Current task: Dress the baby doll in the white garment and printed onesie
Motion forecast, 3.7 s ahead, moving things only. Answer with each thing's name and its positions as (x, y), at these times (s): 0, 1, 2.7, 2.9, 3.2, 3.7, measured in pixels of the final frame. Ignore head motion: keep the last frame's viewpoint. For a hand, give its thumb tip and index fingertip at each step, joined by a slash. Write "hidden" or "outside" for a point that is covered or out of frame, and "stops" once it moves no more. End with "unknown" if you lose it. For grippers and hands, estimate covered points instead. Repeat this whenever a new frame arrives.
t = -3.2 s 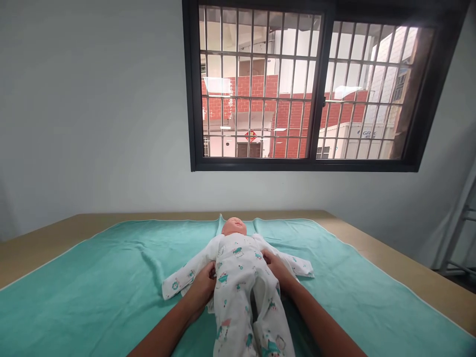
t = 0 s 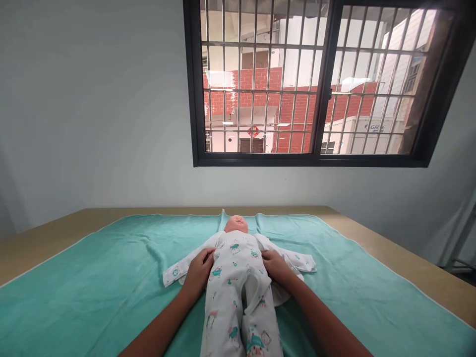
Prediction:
white printed baby pants: (239, 292) (237, 292) (236, 303) (236, 301) (235, 303) (236, 308)
left hand: (217, 252)/(220, 253) (227, 239)/(223, 243) (219, 300)/(227, 281) (219, 294)/(224, 283) (210, 290)/(223, 285) (209, 320)/(207, 329)
right hand: (259, 261)/(252, 260) (245, 241)/(247, 242) (264, 304)/(251, 309) (264, 301)/(249, 304) (263, 292)/(249, 286) (267, 288)/(267, 294)

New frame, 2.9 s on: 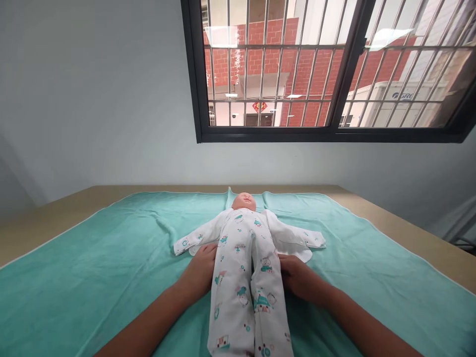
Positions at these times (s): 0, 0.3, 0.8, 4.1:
left hand: (229, 265)/(234, 255) (221, 261)/(233, 257) (222, 290)/(220, 297) (239, 277)/(244, 249)
right hand: (274, 273)/(260, 276) (273, 266)/(259, 259) (278, 262)/(278, 267) (275, 282)/(260, 278)

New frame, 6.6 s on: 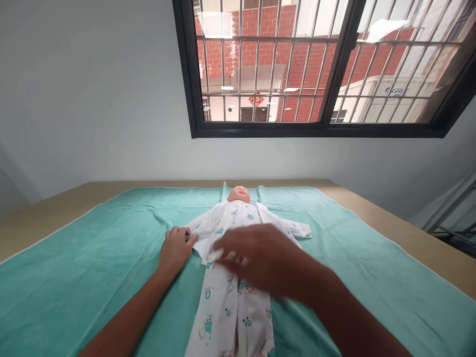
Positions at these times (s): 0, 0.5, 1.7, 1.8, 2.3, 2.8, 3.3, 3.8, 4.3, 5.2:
white printed baby shirt: (238, 218) (239, 219) (237, 228) (238, 226) (238, 228) (238, 231) stops

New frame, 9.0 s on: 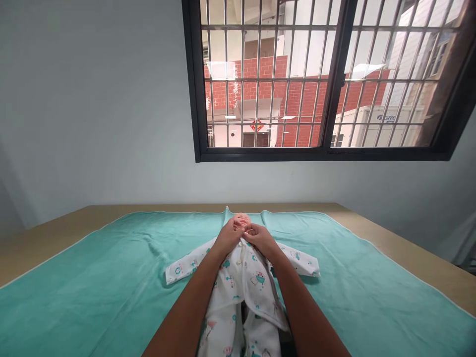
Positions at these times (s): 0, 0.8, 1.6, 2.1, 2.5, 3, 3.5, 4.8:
left hand: (247, 228)/(243, 226) (243, 228)/(239, 226) (239, 223)/(239, 227) (241, 244)/(239, 249) (238, 241)/(238, 249) (244, 242)/(240, 250) (245, 245)/(241, 250) (242, 246)/(244, 245)
right hand: (243, 235)/(244, 234) (245, 227)/(248, 237) (243, 231)/(247, 237) (240, 260)/(246, 254) (247, 253)/(248, 256) (246, 246)/(246, 252) (249, 247)/(247, 255) (247, 251)/(248, 258)

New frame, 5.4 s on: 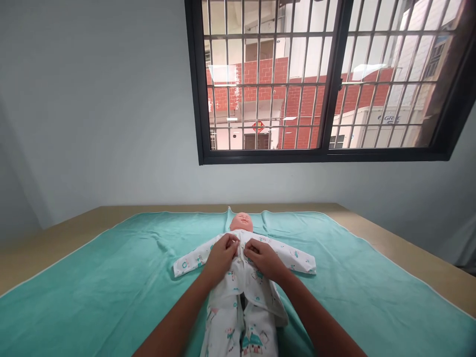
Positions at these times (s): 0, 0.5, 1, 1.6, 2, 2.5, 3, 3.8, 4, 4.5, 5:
left hand: (239, 244)/(241, 246) (239, 264)/(239, 267) (240, 265)/(239, 269) (240, 264)/(242, 265) (243, 265)/(243, 270) (247, 270)/(245, 269) (243, 269)/(248, 267) (239, 269)/(244, 262) (238, 266)/(243, 259) (235, 275)/(238, 274) (226, 297)/(231, 295)
right hand: (247, 251)/(251, 258) (248, 269)/(251, 272) (254, 269)/(257, 276) (244, 262)/(250, 272) (243, 263)/(245, 275) (246, 268)/(245, 275) (245, 270)/(246, 276) (245, 271)/(245, 276) (244, 271)/(245, 276) (252, 259)/(257, 276) (253, 302)/(254, 304)

